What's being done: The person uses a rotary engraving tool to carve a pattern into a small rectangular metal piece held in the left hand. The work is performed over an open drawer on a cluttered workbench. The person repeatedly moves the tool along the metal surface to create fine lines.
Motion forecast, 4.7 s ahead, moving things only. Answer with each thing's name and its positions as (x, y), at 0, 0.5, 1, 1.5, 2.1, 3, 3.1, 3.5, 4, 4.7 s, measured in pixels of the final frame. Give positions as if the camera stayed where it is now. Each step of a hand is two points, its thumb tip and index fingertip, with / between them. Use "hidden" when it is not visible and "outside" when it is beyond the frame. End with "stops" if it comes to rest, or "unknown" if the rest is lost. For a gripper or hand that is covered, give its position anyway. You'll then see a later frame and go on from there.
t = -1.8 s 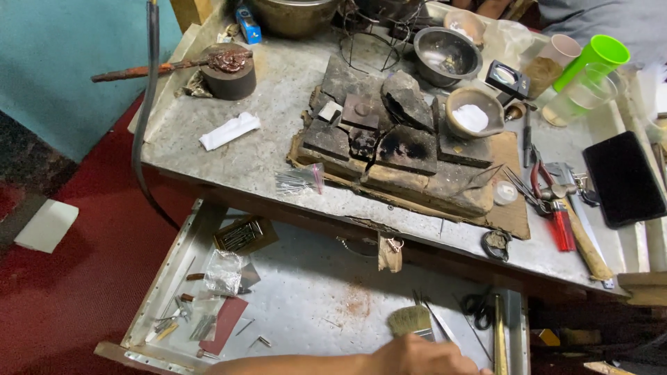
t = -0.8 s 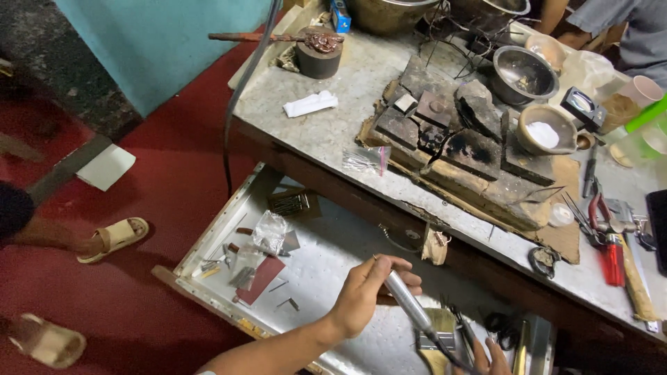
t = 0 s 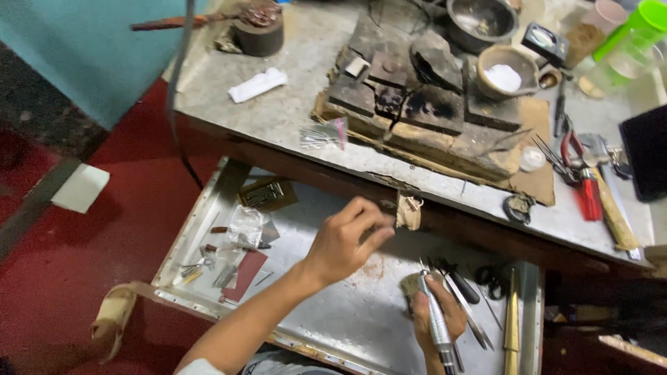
silver rotary engraving handpiece: (436, 316) (440, 312) (471, 318) (434, 261) (427, 257) (424, 257) (427, 258) (424, 244) (421, 252) (419, 250)
small rectangular copper-colored metal piece: (413, 203) (398, 203) (384, 202) (393, 201) (393, 201) (392, 200) (390, 199) (379, 197) (390, 198) (394, 201)
left hand: (392, 234)/(390, 226) (415, 212)/(409, 212) (385, 213)/(384, 204) (396, 210)/(395, 187) (397, 210)/(393, 184) (393, 207)/(389, 183) (390, 203)/(386, 190) (375, 192)/(383, 184) (391, 205)/(387, 180) (394, 203)/(392, 184)
right hand: (422, 293)/(431, 281) (429, 289)/(437, 276) (456, 291)/(456, 279) (418, 241)/(429, 232) (409, 246)/(429, 238) (409, 247)/(426, 241) (414, 250)/(431, 243) (411, 235)/(431, 228) (407, 246)/(425, 237) (405, 243)/(424, 235)

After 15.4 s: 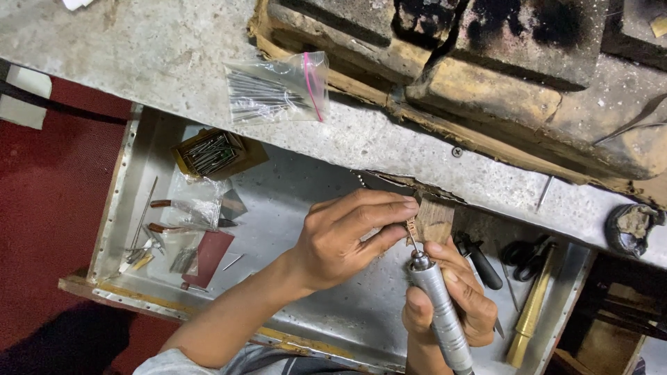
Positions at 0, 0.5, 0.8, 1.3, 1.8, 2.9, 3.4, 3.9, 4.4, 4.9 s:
left hand: (411, 228)/(411, 208) (411, 227)/(409, 209) (410, 228)/(411, 211) (411, 229)/(410, 212) (394, 228)/(407, 201) (412, 237)/(402, 215) stops
right hand: (419, 300)/(450, 283) (423, 298)/(451, 283) (420, 299)/(449, 282) (426, 295)/(457, 282) (434, 301)/(462, 285) (415, 299)/(451, 285) (413, 296)/(450, 285) (411, 296)/(447, 283) (410, 299)/(447, 286) (412, 302)/(446, 284)

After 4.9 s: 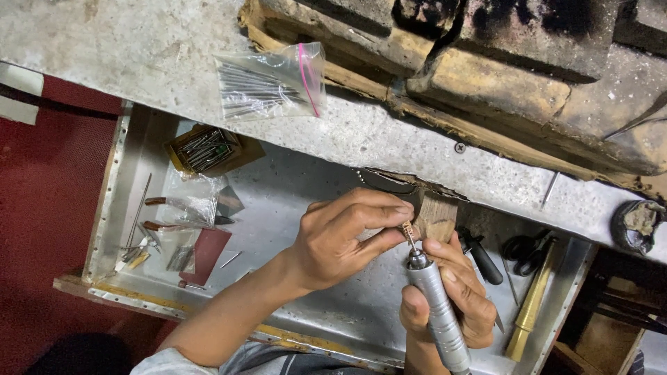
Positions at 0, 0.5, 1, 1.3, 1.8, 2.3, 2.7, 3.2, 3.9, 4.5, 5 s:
silver rotary engraving handpiece: (439, 315) (452, 319) (450, 316) (446, 316) (441, 315) (440, 314) (444, 315) (441, 314) (440, 314) (438, 315) (447, 310)
left hand: (410, 234)/(402, 215) (408, 231)/(416, 207) (410, 235)/(409, 216) (413, 232)/(403, 214) (413, 234)/(404, 213) (413, 232)/(406, 211) stops
right hand: (413, 303)/(447, 284) (433, 313)/(463, 283) (431, 303)/(463, 285) (421, 299)/(458, 286) (418, 299)/(453, 282) (415, 301)/(452, 283) (420, 301)/(455, 284) (417, 301)/(454, 283) (415, 301)/(451, 282) (412, 305)/(448, 280) (422, 293)/(459, 277)

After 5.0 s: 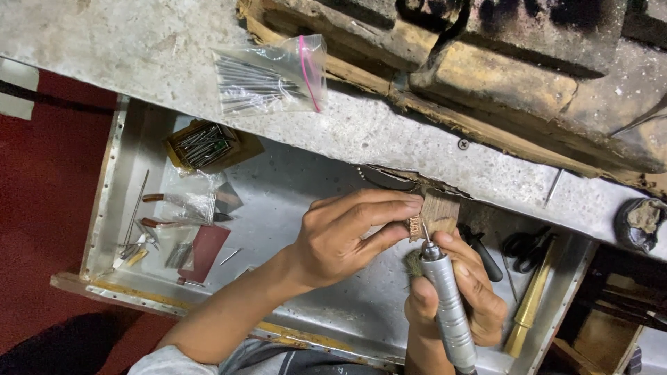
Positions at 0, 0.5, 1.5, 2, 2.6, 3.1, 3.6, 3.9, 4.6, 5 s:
small rectangular copper-colored metal piece: (414, 226) (414, 227) (413, 226) (413, 226) (414, 225) (413, 227) (404, 213) (410, 226) stops
left hand: (413, 228)/(411, 208) (413, 228)/(412, 208) (414, 227)/(408, 208) (415, 226)/(410, 207) (416, 228)/(409, 206) (415, 229)/(407, 211) (398, 218)/(400, 190) (414, 234)/(410, 208) (413, 225)/(408, 205) (413, 225)/(409, 205)
right hand: (423, 290)/(460, 275) (420, 290)/(456, 275) (423, 292)/(457, 276) (424, 293)/(456, 276) (422, 290)/(456, 274) (421, 293)/(455, 277) (439, 301)/(464, 278) (438, 301)/(466, 284) (423, 291)/(456, 276) (422, 293)/(456, 276)

